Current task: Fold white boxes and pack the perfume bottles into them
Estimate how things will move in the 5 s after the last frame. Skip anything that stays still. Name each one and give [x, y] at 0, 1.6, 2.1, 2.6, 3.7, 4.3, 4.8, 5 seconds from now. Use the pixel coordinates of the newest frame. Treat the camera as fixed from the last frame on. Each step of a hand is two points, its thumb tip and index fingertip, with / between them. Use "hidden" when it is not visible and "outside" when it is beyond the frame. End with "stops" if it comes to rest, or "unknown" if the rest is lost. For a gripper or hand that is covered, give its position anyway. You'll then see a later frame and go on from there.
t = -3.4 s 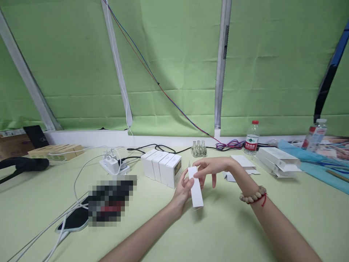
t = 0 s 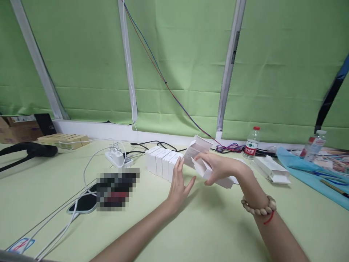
white cardboard inner insert: [210, 173] [207, 151] [205, 153] [204, 154] [199, 156] [190, 159] hidden hidden
white perfume box with flower print: [196, 151] [200, 174] [199, 177] [197, 178] [198, 177] [194, 175] [190, 172] [191, 174]
left hand: [193, 176]/[184, 159] [198, 186]/[190, 163] [196, 184]/[189, 164] [196, 184]/[192, 167] [199, 184]/[192, 173] [194, 178]/[185, 165] unknown
right hand: [208, 184]/[195, 163] [204, 136]/[207, 136] [200, 139]/[205, 138] [199, 141]/[204, 139] [192, 148]/[203, 139] [184, 158]/[194, 151] [193, 164]/[195, 158] [194, 164]/[196, 158]

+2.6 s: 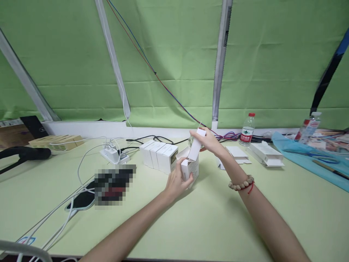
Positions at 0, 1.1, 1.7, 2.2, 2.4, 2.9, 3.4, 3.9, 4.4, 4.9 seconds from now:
white cardboard inner insert: [196, 145] [191, 147] [184, 150] hidden hidden hidden hidden hidden hidden hidden
white perfume box with flower print: [190, 169] [191, 168] [187, 166] [185, 163] [185, 165] [187, 169] [186, 172] [185, 173] [183, 170] [186, 172]
right hand: [190, 132]/[197, 130] [184, 139]/[195, 130] [177, 151]/[187, 142] [187, 156]/[189, 149] [188, 156]/[189, 149] [191, 159]/[195, 154] [190, 162]/[192, 158] [187, 162]/[191, 161] [184, 163]/[185, 159] [191, 158]/[186, 159]

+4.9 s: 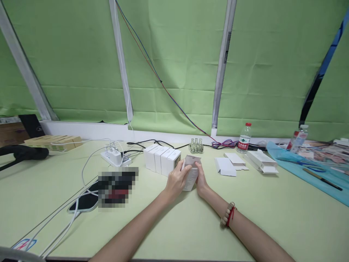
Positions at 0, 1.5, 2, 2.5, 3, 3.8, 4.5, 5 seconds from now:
white perfume box with flower print: [190, 175] [186, 177] [188, 176] [190, 178] [171, 179] [170, 178] [194, 199] [205, 210]
left hand: [187, 170]/[191, 167] [180, 164]/[181, 168] [179, 164]/[182, 160] [180, 167]/[182, 165] [178, 160]/[177, 165] [173, 158]/[175, 164] [188, 172]/[189, 172] [195, 183]/[200, 195]
right hand: [195, 162]/[189, 163] [188, 167]/[189, 165] [187, 168]/[187, 164] [211, 159]/[213, 153] [194, 169]/[194, 165] [170, 206]/[175, 188] unknown

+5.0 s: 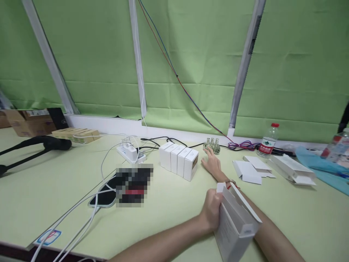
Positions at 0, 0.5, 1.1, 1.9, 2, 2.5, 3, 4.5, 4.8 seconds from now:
white perfume box with flower print: [236, 223] [239, 222] [238, 218] [225, 204] [219, 192] [237, 190] [222, 174] [212, 165] [218, 168]
small glass perfume bottle: [207, 146] [207, 146] [206, 147] [208, 154] [210, 158] [221, 169] hidden [237, 170] [228, 180]
left hand: [223, 189]/[226, 203] [223, 192]/[224, 208] [220, 192]/[223, 205] [214, 182]/[218, 192] [209, 175]/[212, 182] [234, 198]/[225, 175] [219, 180]/[212, 162] [207, 170]/[210, 165] [210, 174]/[214, 170]
right hand: [204, 158]/[204, 150] [207, 158]/[206, 148] [206, 157]/[205, 148] [210, 168]/[207, 158] [215, 174]/[209, 163] [227, 171]/[229, 164] [227, 173]/[230, 158] [233, 175]/[234, 172] [225, 192]/[226, 196]

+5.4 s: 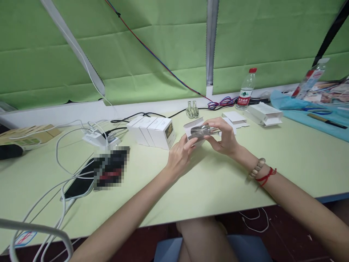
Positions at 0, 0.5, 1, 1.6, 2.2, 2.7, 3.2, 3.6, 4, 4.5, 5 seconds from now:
white perfume box with flower print: [195, 135] [195, 138] [198, 142] stops
small glass perfume bottle: [203, 132] [197, 136] [199, 138] hidden hidden [196, 132] hidden hidden hidden hidden hidden
left hand: [193, 146]/[195, 140] [190, 145]/[185, 134] [192, 145]/[196, 133] [191, 143]/[195, 134] [186, 143]/[193, 133] [187, 142]/[184, 126] [187, 143]/[186, 128] [185, 146]/[194, 133] [184, 144]/[194, 133] [184, 143]/[194, 133] [186, 144]/[196, 136]
right hand: [205, 136]/[209, 127] [200, 141]/[202, 128] [196, 137]/[194, 132] [198, 135]/[192, 130] [207, 129]/[197, 124] [208, 129]/[201, 126] [206, 130]/[200, 127] [205, 132]/[197, 130] [204, 131]/[201, 126] [204, 129]/[208, 121] [203, 130]/[203, 116]

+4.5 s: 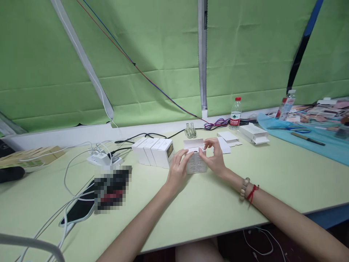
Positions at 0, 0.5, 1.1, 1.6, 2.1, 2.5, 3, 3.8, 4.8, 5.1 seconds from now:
right hand: [202, 148]/[204, 142] [201, 149]/[200, 137] [199, 150]/[194, 148] [201, 149]/[195, 148] [202, 152]/[197, 150] [202, 153]/[196, 151] [202, 154]/[196, 153] [202, 155]/[197, 155] [200, 148]/[197, 150] [200, 147]/[197, 157]

